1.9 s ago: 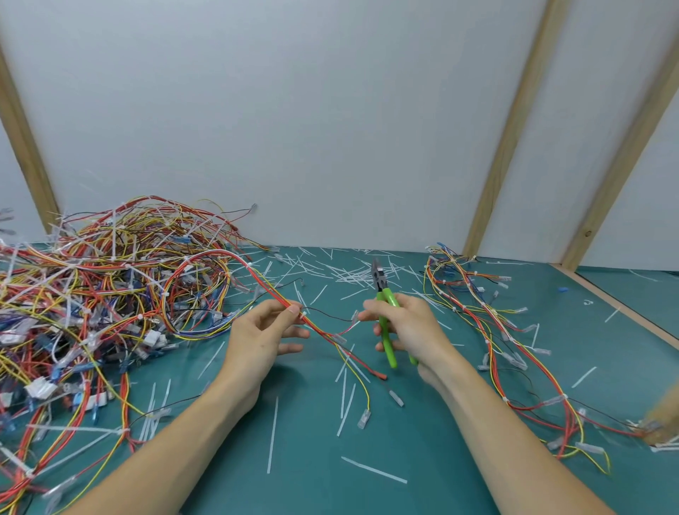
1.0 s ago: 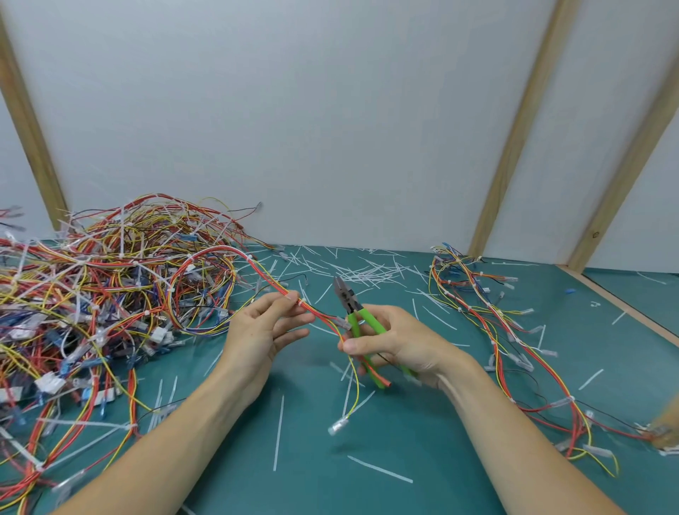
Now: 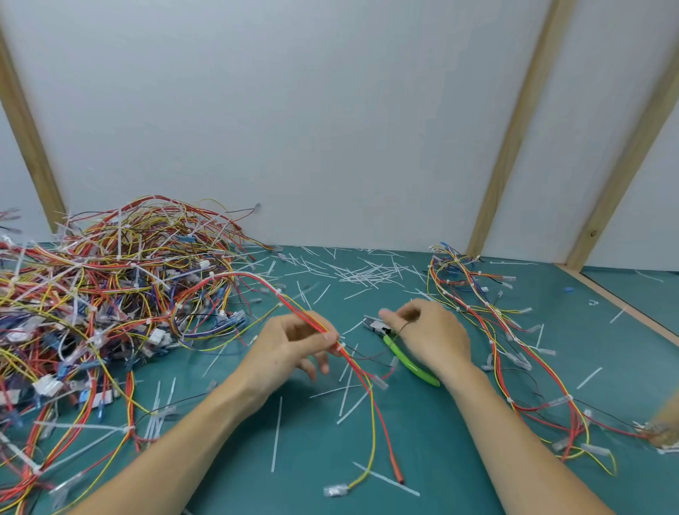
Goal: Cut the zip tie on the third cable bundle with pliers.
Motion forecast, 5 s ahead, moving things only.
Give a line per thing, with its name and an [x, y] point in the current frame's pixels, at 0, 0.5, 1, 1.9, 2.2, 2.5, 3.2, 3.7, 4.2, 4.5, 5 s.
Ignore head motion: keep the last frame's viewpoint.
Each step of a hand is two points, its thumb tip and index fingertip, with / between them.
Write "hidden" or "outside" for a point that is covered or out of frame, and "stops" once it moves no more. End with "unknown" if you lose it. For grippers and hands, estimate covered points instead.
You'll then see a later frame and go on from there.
green-handled cutting pliers: [403, 347] [388, 346] stops
red and yellow cable bundle: [255, 278] [276, 302] [303, 276] [355, 260] [394, 263] [386, 271] [353, 301] [367, 282] [375, 281] [359, 281] [367, 304]
left hand: [339, 339]/[336, 342] [343, 360]/[342, 372] [348, 351]/[345, 371] [190, 261]/[213, 260] [205, 251]/[223, 255] [340, 367]/[346, 349] [284, 286]/[303, 292] [260, 304]/[284, 282] [308, 358]/[333, 350] [322, 333]/[334, 317] [311, 319]/[317, 317]
right hand: [381, 308]/[397, 316] [337, 298]/[338, 304] [352, 285]/[344, 290] [430, 264]/[420, 270] [471, 281]/[457, 276] [444, 283]/[430, 281] [319, 346]/[316, 318] [388, 277]/[388, 299] [400, 275]/[398, 285] [368, 286]/[362, 283] [407, 294]/[391, 289]

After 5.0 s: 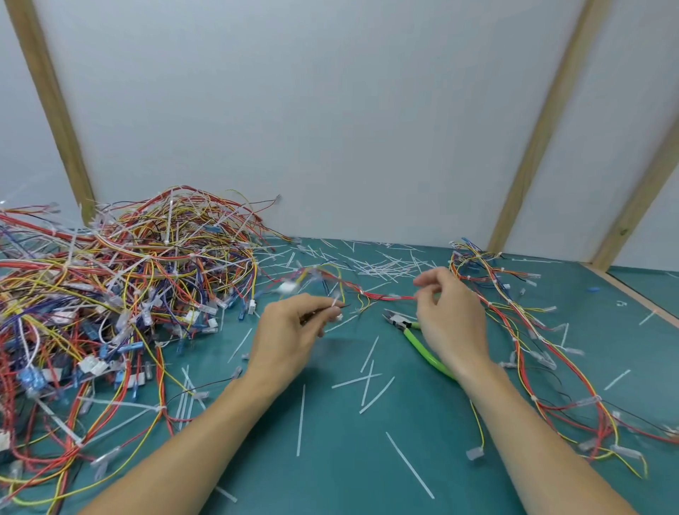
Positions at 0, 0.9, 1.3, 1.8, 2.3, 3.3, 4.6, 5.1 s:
green-handled cutting pliers: [417, 338] [391, 279] [413, 271] [375, 282] [380, 284] [385, 293] [361, 308] [365, 311]
red and yellow cable bundle: [390, 297] [352, 289] [366, 290] [428, 299] stops
left hand: [335, 310]/[340, 308] [290, 286]/[297, 292] [311, 292]/[320, 301] [352, 320]/[358, 327] [341, 297]/[339, 288] [344, 310]/[346, 315] [321, 291]/[317, 291] [323, 293]/[319, 293]
right hand: [431, 288]/[414, 283] [397, 273]/[384, 277] [389, 263]/[400, 276] [350, 305]/[352, 296] [353, 305]/[357, 295] [360, 303]/[359, 296] [350, 313]/[356, 301] [352, 311]/[358, 313]

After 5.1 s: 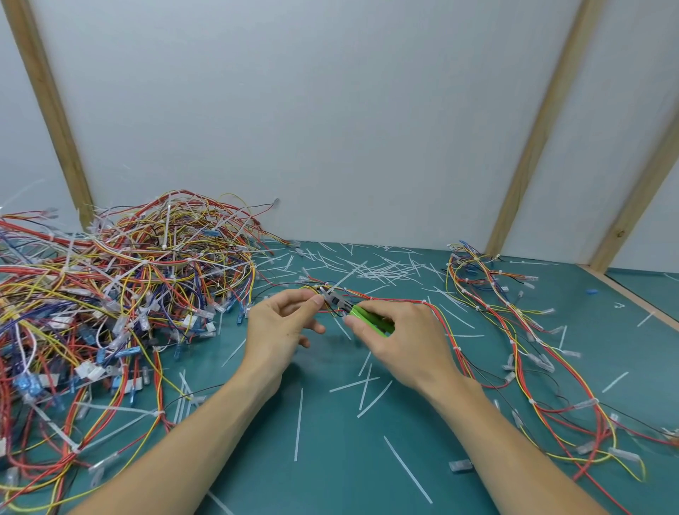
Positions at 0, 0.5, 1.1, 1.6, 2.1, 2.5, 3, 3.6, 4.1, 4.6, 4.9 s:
green-handled cutting pliers: [362, 314] [359, 316] [361, 320] [362, 319] [340, 355] [328, 371] [345, 375] stops
red and yellow cable bundle: [422, 304] [422, 303] [422, 303] [424, 303] [418, 303] [417, 303] [366, 298] [415, 304] [382, 291] [371, 303] [379, 307]
left hand: [321, 296]/[317, 297] [322, 297]/[319, 299] [322, 299]/[319, 301] [322, 298]/[319, 300] [288, 286]/[287, 279] [292, 284]/[289, 282] [348, 325]/[367, 316] [331, 310]/[317, 321] [325, 298]/[331, 295] [321, 292]/[331, 298] [305, 285]/[313, 287]
right hand: [349, 315]/[355, 317] [349, 314]/[360, 329] [351, 314]/[369, 336] [350, 314]/[372, 341] [333, 369]/[335, 352] [322, 387]/[321, 361] [370, 287]/[372, 306] [478, 275]/[462, 300] [384, 300]/[376, 259] [360, 296]/[360, 297] [364, 298]/[370, 315]

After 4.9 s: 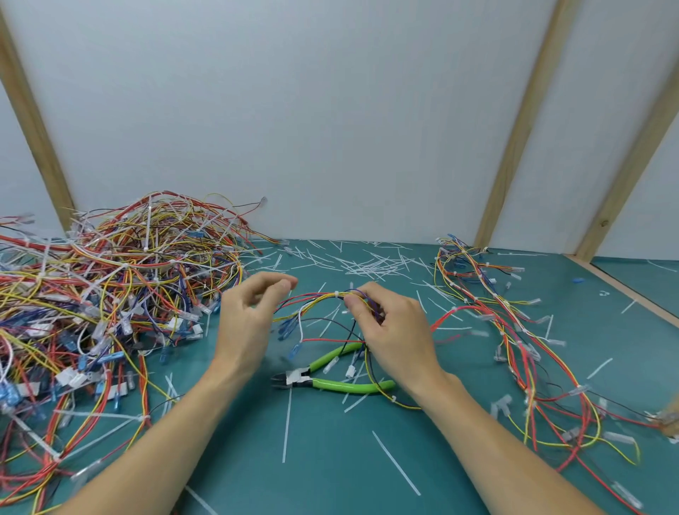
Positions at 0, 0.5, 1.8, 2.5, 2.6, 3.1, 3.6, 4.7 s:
red and yellow cable bundle: [366, 303] [365, 308] [367, 296] [360, 288] [358, 285] [350, 288] [341, 290] [332, 289]
left hand: [290, 283]/[299, 285] [325, 306]/[319, 300] [326, 299]/[329, 298] [291, 278]/[295, 275] [287, 280]/[290, 270] [304, 296]/[305, 268] [305, 286]/[305, 288] [303, 278]/[300, 283]
right hand: [351, 295]/[357, 311] [332, 309]/[339, 288] [349, 294]/[344, 290] [360, 290]/[360, 293] [367, 287]/[361, 287] [364, 286]/[359, 281] [343, 293]/[355, 270] [343, 302]/[350, 283]

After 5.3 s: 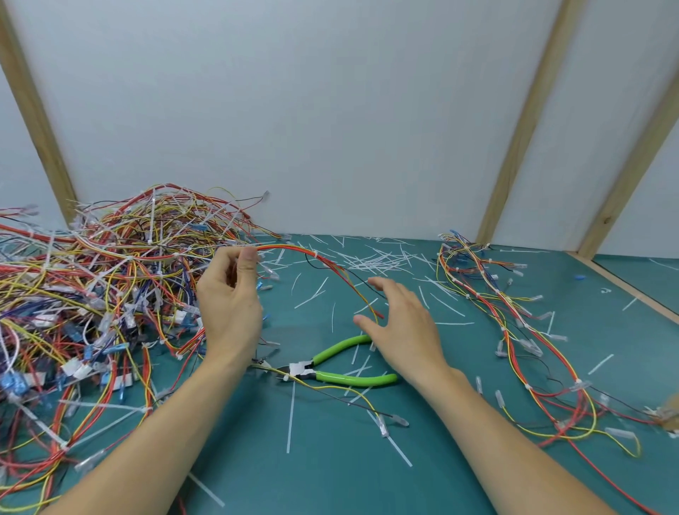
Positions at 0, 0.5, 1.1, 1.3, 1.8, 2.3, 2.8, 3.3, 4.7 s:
red and yellow cable bundle: [308, 254] [313, 241] [346, 281] [377, 256] [367, 245] [320, 298] [330, 322] [316, 308] [484, 313]
left hand: [249, 245]/[258, 267] [240, 244]/[253, 269] [310, 284]/[319, 260] [299, 283]/[299, 253] [285, 268]/[297, 304] [269, 278]/[287, 285] [267, 262]/[280, 267] [303, 274]/[310, 275] [302, 292]/[313, 286]
right hand: [357, 314]/[366, 282] [393, 264]/[389, 281] [370, 269]/[370, 297] [448, 257]/[425, 274] [431, 261]/[410, 264] [351, 299]/[344, 312] [412, 263]/[404, 267] [306, 328]/[330, 292] [471, 275]/[481, 280]

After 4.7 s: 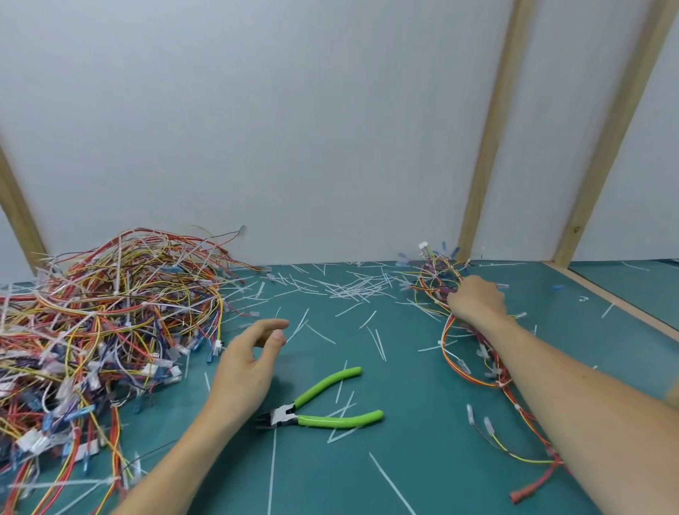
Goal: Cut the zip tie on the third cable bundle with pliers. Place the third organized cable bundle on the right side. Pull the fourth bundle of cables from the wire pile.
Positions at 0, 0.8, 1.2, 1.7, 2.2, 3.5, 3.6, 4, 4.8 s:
red and yellow cable bundle: [467, 334] [417, 309] stops
multicolored cable bundle: hidden hidden hidden [89, 322] [128, 280] [316, 252] [347, 237] [300, 319] [343, 330]
left hand: [279, 331]/[291, 324] [280, 349]/[291, 346] [264, 354]/[280, 353] unknown
right hand: [451, 296]/[461, 300] [301, 318]/[300, 322] [272, 313]/[270, 314] [119, 331]/[100, 320] [170, 252]/[167, 273] [344, 239]/[342, 232] [377, 223]/[377, 215] [310, 268]/[310, 293] [344, 295]/[348, 323]

